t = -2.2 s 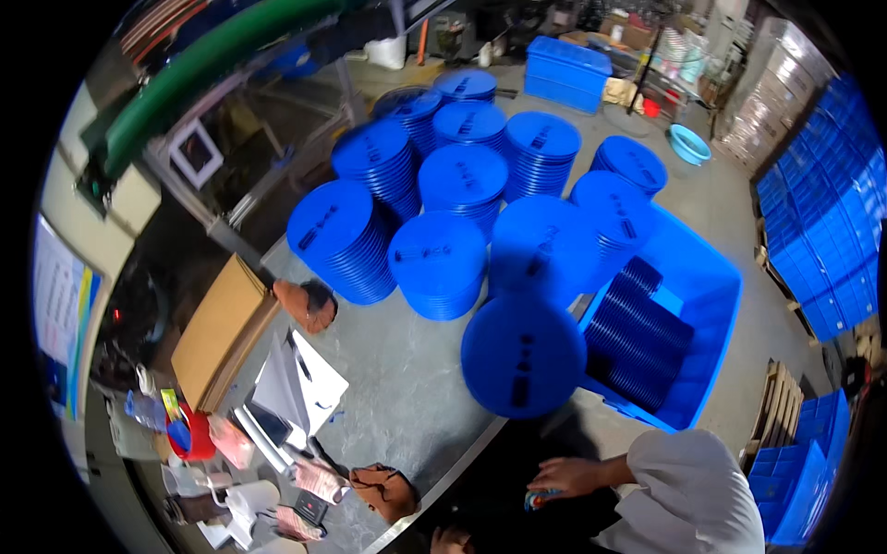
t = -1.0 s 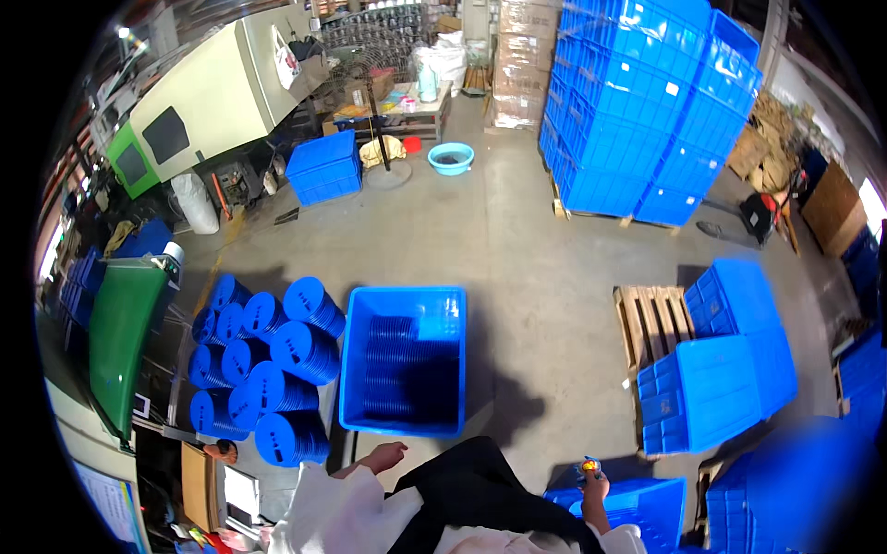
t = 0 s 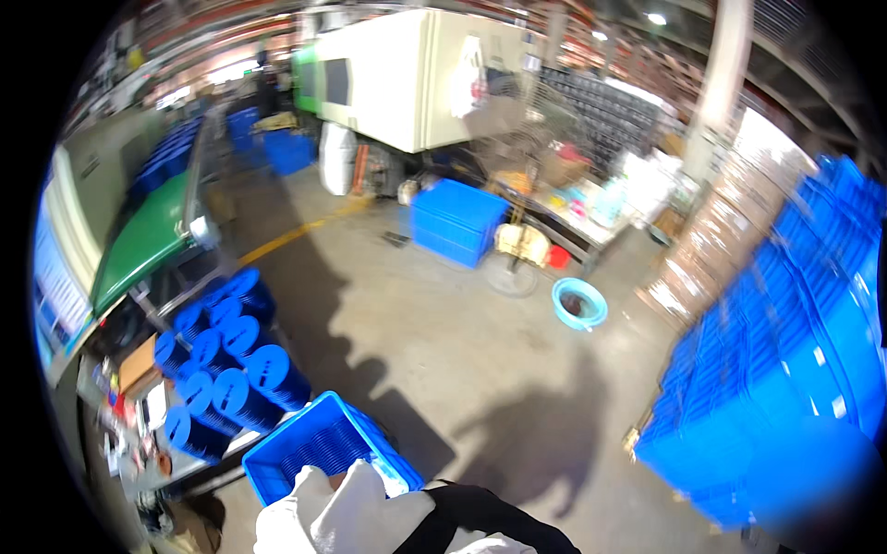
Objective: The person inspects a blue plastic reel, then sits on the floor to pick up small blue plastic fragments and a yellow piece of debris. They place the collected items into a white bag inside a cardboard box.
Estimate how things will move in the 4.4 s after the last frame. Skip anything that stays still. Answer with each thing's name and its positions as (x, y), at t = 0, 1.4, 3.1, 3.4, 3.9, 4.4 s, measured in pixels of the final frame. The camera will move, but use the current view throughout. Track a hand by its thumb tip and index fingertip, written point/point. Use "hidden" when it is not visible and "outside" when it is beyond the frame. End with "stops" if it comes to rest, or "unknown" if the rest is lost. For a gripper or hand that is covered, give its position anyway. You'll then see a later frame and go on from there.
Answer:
left hand: (385, 484)/(388, 480) (381, 310)/(379, 314) (382, 228)/(380, 232) (374, 248)/(373, 251) (322, 256)/(322, 262) (296, 166)/(297, 170)
right hand: (564, 524)/(558, 534) (463, 206)/(461, 208) (455, 84)/(467, 85) (388, 151)/(382, 153) (370, 193)/(371, 196) (346, 189)/(347, 191)

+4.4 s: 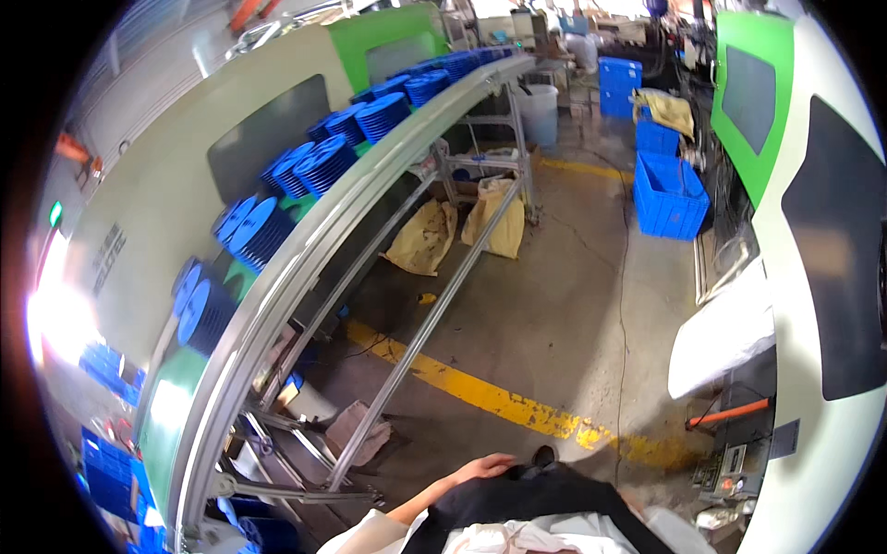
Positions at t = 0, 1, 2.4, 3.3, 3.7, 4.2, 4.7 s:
blue plastic reel: hidden hidden (489, 45) (529, 85) (529, 88) (531, 94) (527, 98)
left hand: (506, 468)/(513, 460) (582, 184)/(588, 191) (553, 116)/(546, 121) (524, 79)/(517, 83) (527, 83)/(517, 88) (526, 83)/(518, 92) (525, 93)/(517, 100)
right hand: (607, 502)/(610, 499) (656, 319)/(657, 321) (501, 51)/(496, 44) (531, 65)/(528, 68) (528, 68)/(524, 74) (524, 73)/(522, 79) (519, 76)/(517, 83)

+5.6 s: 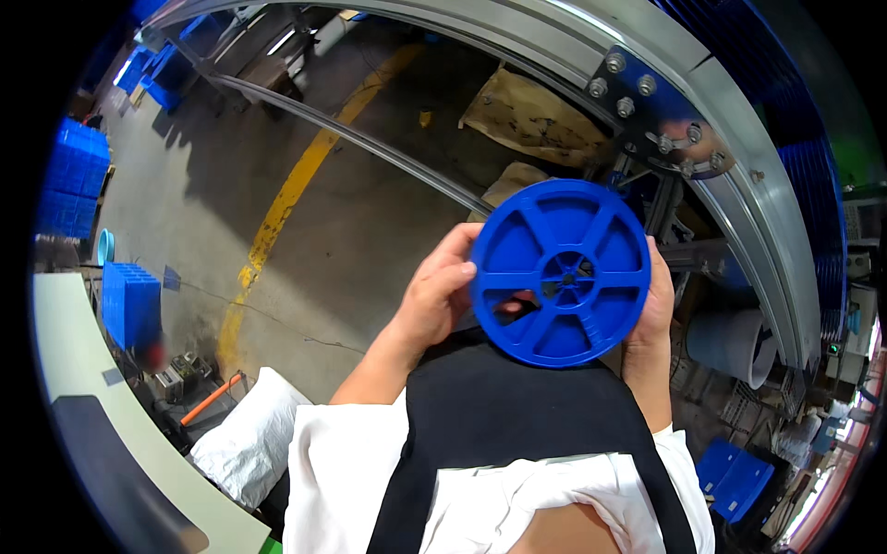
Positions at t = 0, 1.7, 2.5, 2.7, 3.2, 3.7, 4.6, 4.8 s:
blue plastic reel: (561, 273) (517, 281) (496, 288) (499, 297) (499, 291) (495, 237) (450, 214) (418, 217)
left hand: (474, 260)/(499, 231) (443, 202)/(450, 199) (423, 216)/(431, 211) (424, 223)/(436, 216) (410, 226)/(422, 215) (360, 196)/(392, 179) (344, 239)/(344, 218) (357, 245)/(352, 200)
right hand: (654, 238)/(623, 230) (555, 182)/(535, 200) (559, 193)/(534, 202) (577, 216)/(546, 212) (592, 236)/(567, 227) (561, 258)/(555, 237) (511, 294)/(566, 188) (507, 300)/(491, 261)

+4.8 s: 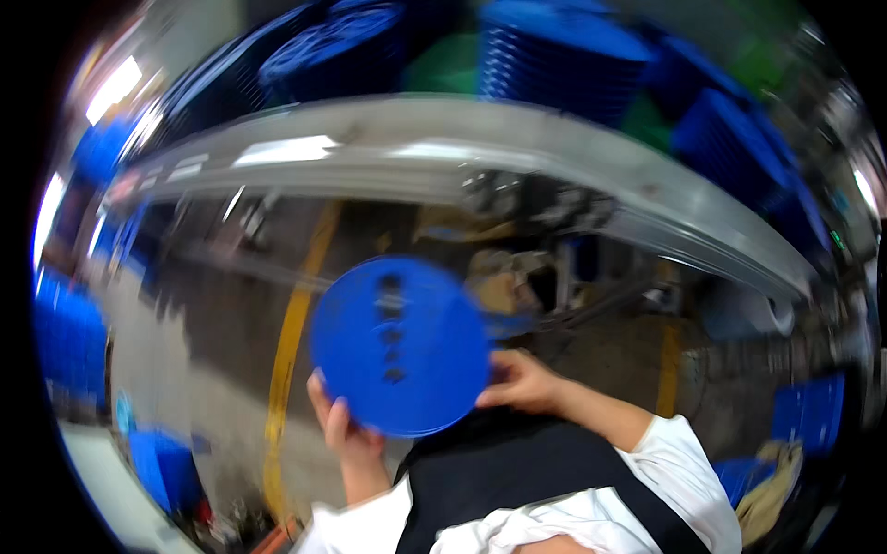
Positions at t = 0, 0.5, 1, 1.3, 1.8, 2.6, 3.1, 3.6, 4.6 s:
blue plastic reel: (399, 346) (507, 315) (744, 94) (716, 130) (646, 56) (646, 56) hidden hidden hidden
left hand: (344, 402)/(329, 367) (365, 372)/(327, 290) (416, 334)/(424, 277) (419, 330)/(431, 281) (598, 358)/(605, 316) (653, 398)/(656, 387) (618, 365)/(614, 362) (711, 389)/(708, 385) (658, 367)/(658, 364)
right hand: (476, 404)/(454, 377) (678, 435)/(707, 379) (784, 148)/(790, 130) (751, 151)/(755, 142) (605, 458)/(608, 444) (632, 501)/(633, 498) (665, 503)/(663, 503) (692, 454)/(693, 451) (665, 452)/(668, 452)

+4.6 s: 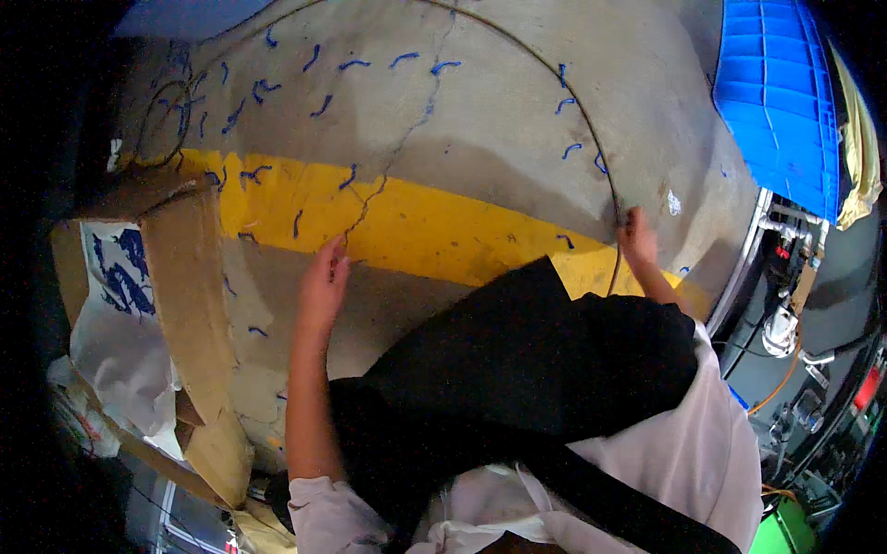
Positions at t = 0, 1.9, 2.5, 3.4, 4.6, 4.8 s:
bunch of small blue plastic fragments: hidden (171, 239) (570, 96) (570, 84) (378, 324) (371, 294)
left hand: (345, 261)/(340, 241) (349, 422)/(329, 384) (336, 443)/(314, 399) (330, 439)/(307, 401) (328, 401)/(305, 371) (327, 409)/(308, 391)
right hand: (623, 227)/(627, 215) (194, 245)/(167, 227) (573, 101)/(566, 86) (564, 88)/(566, 79) (393, 300)/(387, 302) (361, 374)/(353, 374)

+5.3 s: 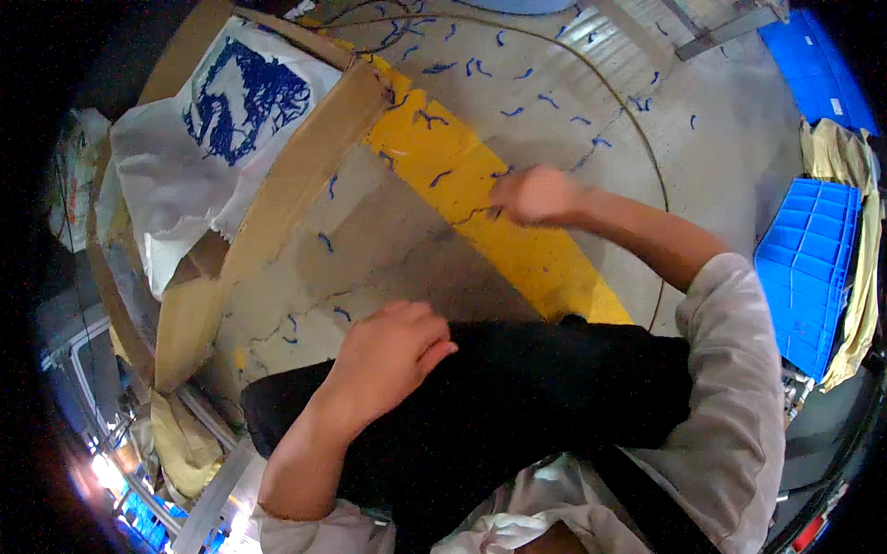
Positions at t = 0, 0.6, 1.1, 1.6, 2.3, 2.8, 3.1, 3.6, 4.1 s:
bunch of small blue plastic fragments: (496, 209) (586, 146) (592, 141) (575, 130) (571, 123) (561, 118) (542, 103) (516, 117) (469, 93)
left hand: (439, 347)/(436, 339) (381, 338)/(373, 329) (377, 336)/(361, 333) (391, 342)/(382, 326) (384, 350)/(380, 327) (394, 361)/(391, 328) (391, 375)/(382, 340) (393, 385)/(385, 346) (393, 395)/(385, 353)
right hand: (511, 209)/(507, 201) (599, 145)/(597, 131) (596, 140)/(598, 126) (582, 128)/(585, 118) (568, 129)/(573, 109) (564, 118)/(564, 106) (543, 105)/(543, 92) (520, 113)/(513, 104) (447, 91)/(455, 83)

